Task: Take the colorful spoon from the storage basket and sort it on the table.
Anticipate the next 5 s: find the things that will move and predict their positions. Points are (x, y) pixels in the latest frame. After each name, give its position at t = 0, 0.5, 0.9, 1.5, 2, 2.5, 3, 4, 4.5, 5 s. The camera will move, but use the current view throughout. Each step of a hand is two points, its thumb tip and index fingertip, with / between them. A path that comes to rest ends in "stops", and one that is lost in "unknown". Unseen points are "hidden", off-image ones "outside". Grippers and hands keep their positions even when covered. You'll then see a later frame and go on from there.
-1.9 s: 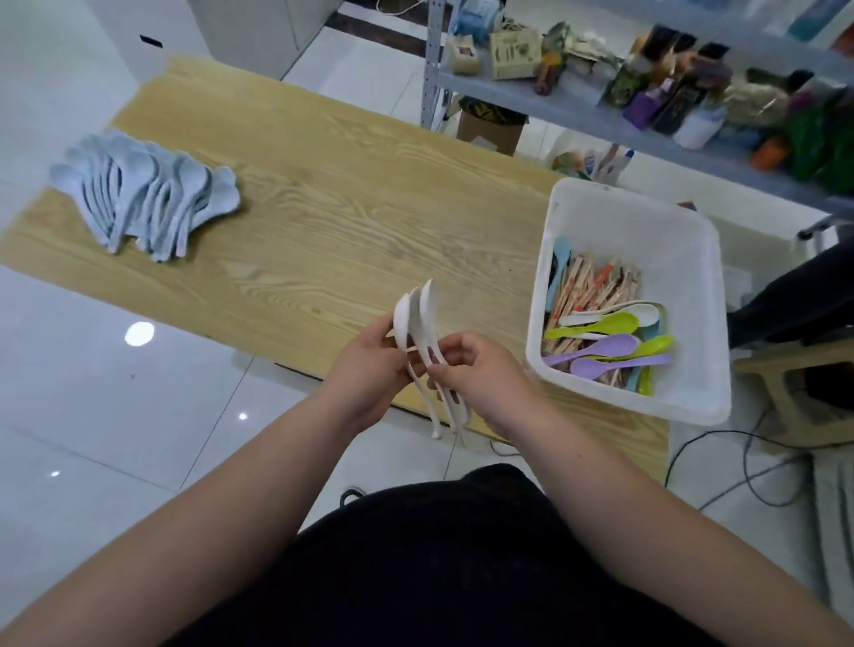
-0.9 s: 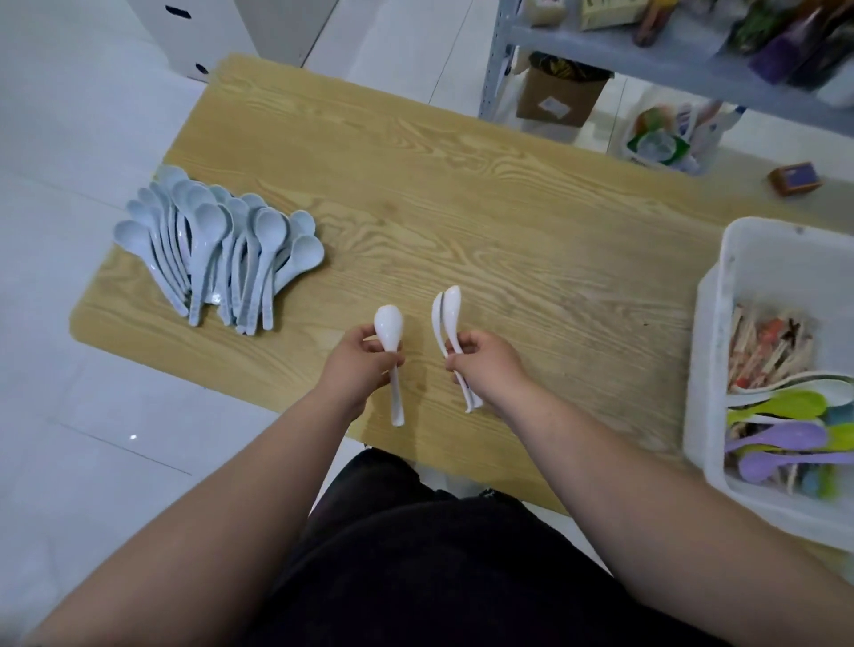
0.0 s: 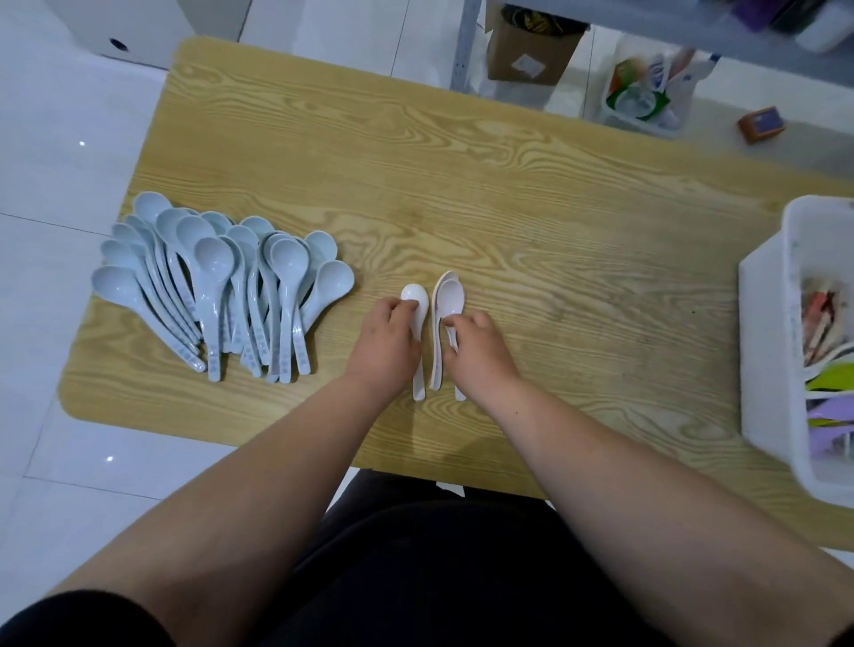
white spoon: (841, 364) (841, 364) (841, 364) (841, 364) (841, 364) (837, 363) outside (820, 349) (482, 340) (391, 325)
pair of white spoons: hidden hidden hidden hidden hidden hidden hidden outside (561, 349) (486, 327)
left hand: (408, 340)/(406, 307) (466, 365)/(470, 332) (641, 437)/(651, 402) (843, 471)/(813, 446) (813, 377)/(816, 364) (795, 375)/(783, 371) (836, 388)/(836, 390) (817, 411)/(818, 407) (484, 411)/(489, 405) (403, 382)/(403, 387)
right hand: (450, 348)/(448, 319) (514, 385)/(517, 346) (750, 472)/(739, 435) outside outside (824, 405)/(827, 398) (833, 412)/(817, 406) outside (555, 370)/(555, 365) (487, 343)/(483, 338)

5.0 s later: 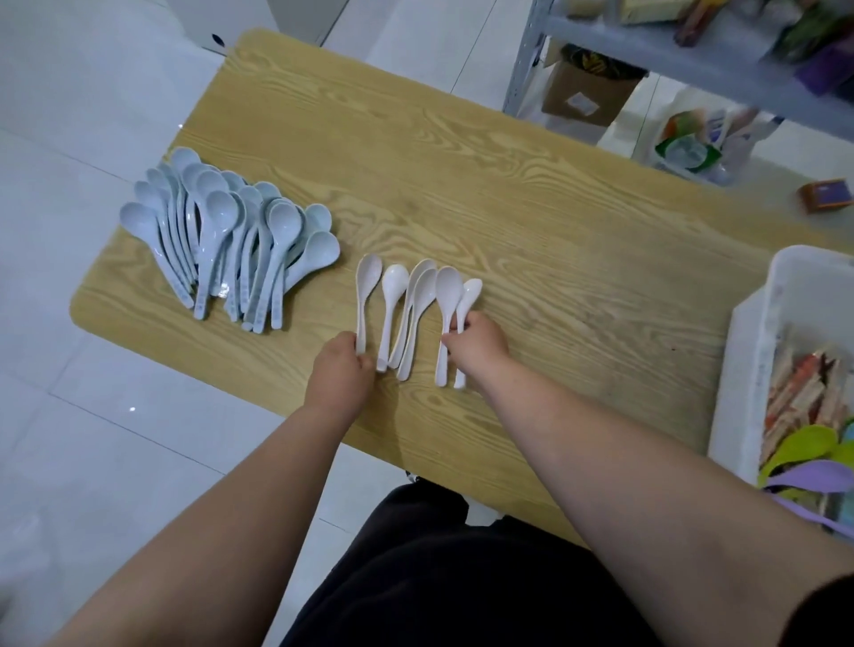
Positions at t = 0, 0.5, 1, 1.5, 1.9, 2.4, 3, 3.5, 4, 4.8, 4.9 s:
pair of white spoons: (454, 320) (439, 320) (437, 325) stops
green plastic spoon: (795, 451) (795, 451) (795, 451) (795, 451) (795, 451) (812, 448) (812, 463) (813, 453) outside (593, 405) (554, 397)
green plastic spoon: (843, 463) (843, 463) (843, 463) (843, 463) (843, 463) (843, 463) (836, 472) (842, 456) outside (606, 387) (565, 381)
purple plastic spoon: (811, 476) (811, 476) (811, 476) (811, 476) (811, 476) (813, 479) (817, 487) (820, 474) outside (615, 418) (574, 410)
left hand: (360, 354)/(361, 359) (383, 357)/(385, 311) (398, 350)/(405, 304) (638, 402)/(654, 370) (801, 486)/(802, 464) (804, 479)/(781, 442) (794, 481)/(777, 472) (800, 475)/(779, 464) outside (607, 414)/(603, 412) (569, 407)/(565, 403)
right hand: (449, 335)/(447, 329) (437, 339)/(441, 316) (446, 361)/(445, 326) (715, 433)/(714, 399) outside outside outside outside/(850, 533) outside (612, 423)/(608, 432) (569, 411)/(566, 419)

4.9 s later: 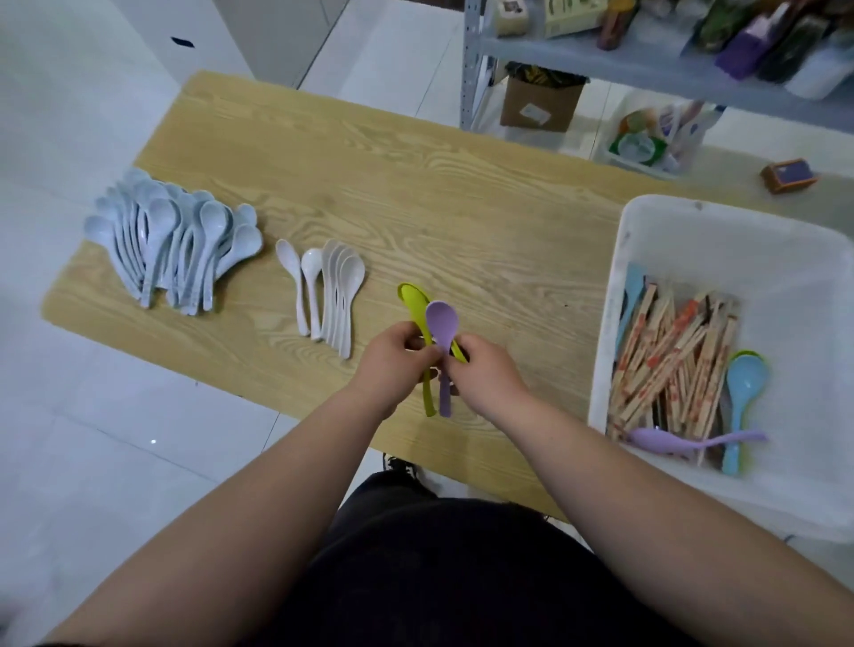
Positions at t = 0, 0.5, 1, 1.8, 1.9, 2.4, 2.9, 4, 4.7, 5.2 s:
green plastic spoon: (423, 340) (404, 305) (420, 296) (420, 288) stops
green plastic spoon: (435, 327) (443, 291) (447, 278) (447, 287) stops
purple plastic spoon: (443, 351) (438, 311) (434, 294) (432, 306) stops
blue plastic spoon: (630, 302) (630, 302) (630, 302) (630, 302) (630, 302) (635, 290) (650, 304) (676, 346) (483, 310) (396, 298)
blue plastic spoon: (741, 404) (741, 404) (741, 404) (741, 404) (741, 404) (745, 373) (731, 367) (759, 360) (506, 324) (468, 315)
green plastic spoon: (747, 403) hidden hidden hidden hidden (756, 365) (741, 357) (732, 339) (490, 335) (397, 312)
left hand: (439, 349)/(436, 346) (403, 312)/(400, 308) (400, 319)/(408, 290) (558, 329)/(571, 297) (603, 338)/(622, 306) (644, 336)/(639, 302) (645, 334)/(641, 291) (672, 367)/(677, 349) (486, 329)/(478, 313) (401, 307)/(392, 294)
right hand: (440, 353)/(439, 361) (444, 317)/(443, 323) (435, 333)/(452, 311) (622, 378)/(613, 361) (679, 396)/(673, 377) (745, 405)/(736, 383) (732, 409)/(725, 372) (740, 367)/(762, 341) (491, 321)/(497, 298) (453, 310)/(463, 303)

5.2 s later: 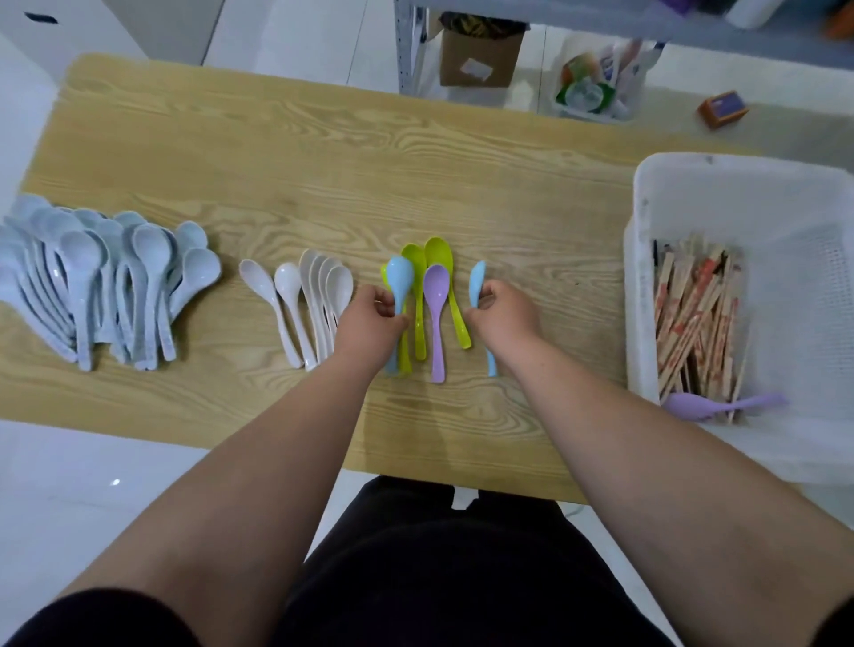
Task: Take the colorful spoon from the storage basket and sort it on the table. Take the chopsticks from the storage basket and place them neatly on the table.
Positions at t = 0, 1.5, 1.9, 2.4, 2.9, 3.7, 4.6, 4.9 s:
blue plastic spoon: (398, 307) (415, 292) stops
blue plastic spoon: (482, 313) (459, 307) stops
green plastic spoon: (402, 323) (401, 301) stops
purple plastic spoon: (718, 407) (718, 407) (747, 413) (755, 375) (707, 353) (508, 350) (410, 311) (420, 325)
bundle of wooden chopsticks: hidden hidden hidden hidden (694, 329) (706, 328) (540, 319) (555, 346)
left hand: (406, 317)/(393, 304) (702, 360)/(701, 351) (712, 406)/(704, 410) (716, 379)/(723, 372) (705, 340)/(708, 350) (512, 347)/(505, 328) (419, 324)/(410, 313) (414, 336)/(412, 320)
right hand: (464, 310)/(472, 300) (779, 401)/(758, 387) (791, 406)/(771, 401) (809, 317)/(781, 330) (703, 343)/(746, 306) (728, 327)/(727, 328) (539, 316)/(540, 319) (555, 349)/(560, 347)

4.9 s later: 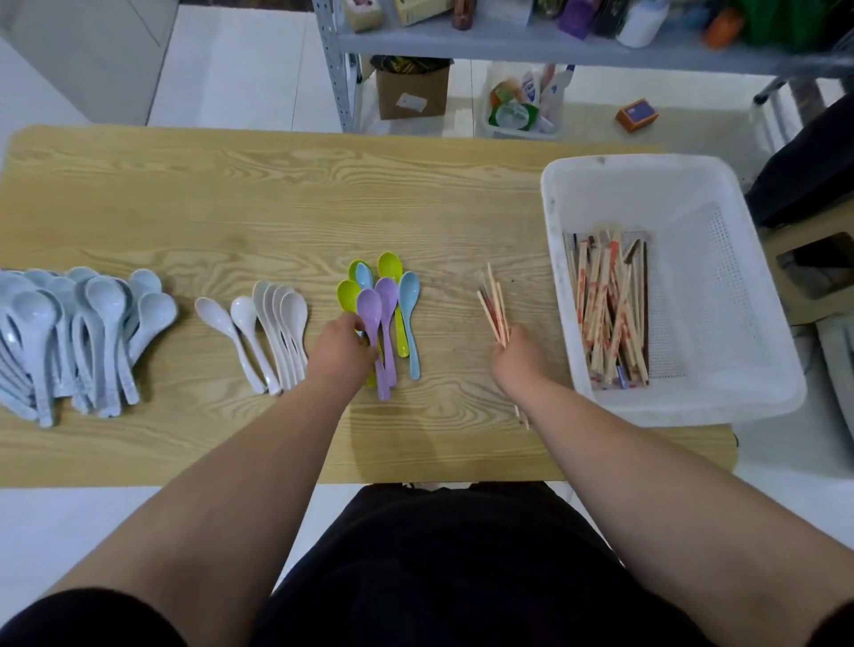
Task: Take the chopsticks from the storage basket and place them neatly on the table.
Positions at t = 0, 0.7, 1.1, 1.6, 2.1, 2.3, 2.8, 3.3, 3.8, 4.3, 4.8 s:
purple plastic spoon: (374, 336) (375, 318) (374, 337) stops
bundle of wooden chopsticks: (504, 340) (482, 329) (479, 318) (510, 364) stops
bundle of wrapped chopsticks: hidden hidden hidden hidden (668, 311) (668, 311) (636, 312) (644, 301) (573, 307) (495, 352) (495, 354)
left hand: (368, 347)/(365, 332) (395, 379)/(419, 349) (415, 375)/(429, 342) (626, 370)/(610, 333) (624, 395)/(616, 368) (661, 363)/(661, 342) (625, 336)/(604, 322) (627, 335)/(619, 332) (571, 323)/(583, 313) (507, 378)/(490, 347) (508, 382)/(495, 336)
right hand: (500, 341)/(505, 339) (495, 364)/(494, 324) (485, 360)/(474, 330) (713, 361)/(693, 339) (752, 376)/(734, 351) (746, 372)/(725, 343) (746, 370)/(732, 354) (746, 369)/(727, 350) (682, 371)/(667, 372) (640, 380)/(651, 398) (655, 380)/(648, 389)

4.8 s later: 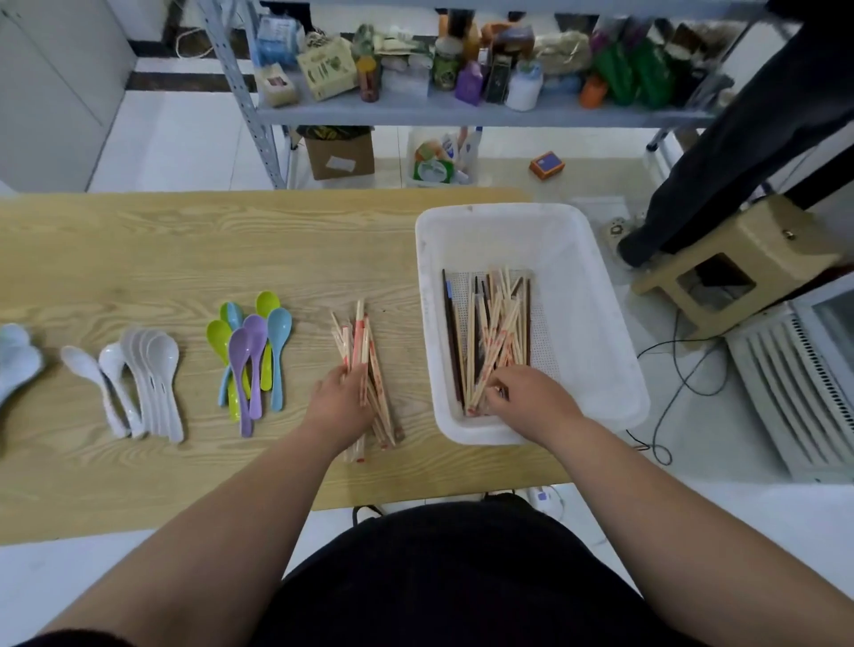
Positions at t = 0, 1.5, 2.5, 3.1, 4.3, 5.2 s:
bundle of mixed chopsticks: (495, 354) (502, 334) (349, 358) (344, 379) (374, 359) (374, 359)
left hand: (368, 404)/(360, 362) (493, 354)/(479, 353) (351, 377)/(352, 371) (358, 409)/(343, 375) (482, 328)/(476, 297) (516, 355)/(502, 358)
right hand: (489, 388)/(488, 397) (577, 378)/(569, 358) (467, 396)/(482, 417) (475, 400)/(494, 421) (580, 374)/(566, 370) (579, 371)/(572, 372)

